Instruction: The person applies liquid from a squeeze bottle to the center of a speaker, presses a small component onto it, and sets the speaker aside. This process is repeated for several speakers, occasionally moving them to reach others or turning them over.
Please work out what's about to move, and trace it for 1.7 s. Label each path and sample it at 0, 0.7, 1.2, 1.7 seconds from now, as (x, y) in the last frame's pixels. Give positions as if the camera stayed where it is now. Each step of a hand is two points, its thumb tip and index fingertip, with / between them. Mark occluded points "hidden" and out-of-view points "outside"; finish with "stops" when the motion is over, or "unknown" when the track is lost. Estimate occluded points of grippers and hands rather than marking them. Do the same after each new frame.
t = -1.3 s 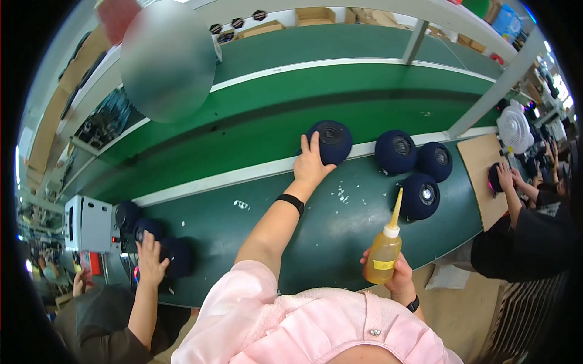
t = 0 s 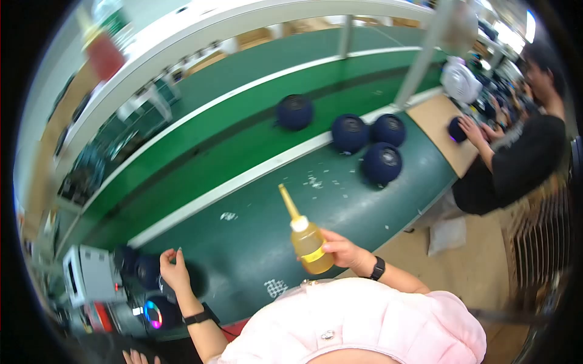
yellow squeeze bottle: (310, 244) (284, 250) (285, 253) (291, 251)
round navy speaker: (179, 281) (178, 282) (184, 255) (201, 236)
left hand: (178, 252)/(172, 252) (174, 291)/(167, 295) (187, 270)/(163, 272) (205, 251)/(175, 228)
right hand: (322, 245)/(300, 233) (296, 251)/(275, 243) (296, 253)/(276, 244) (303, 252)/(283, 243)

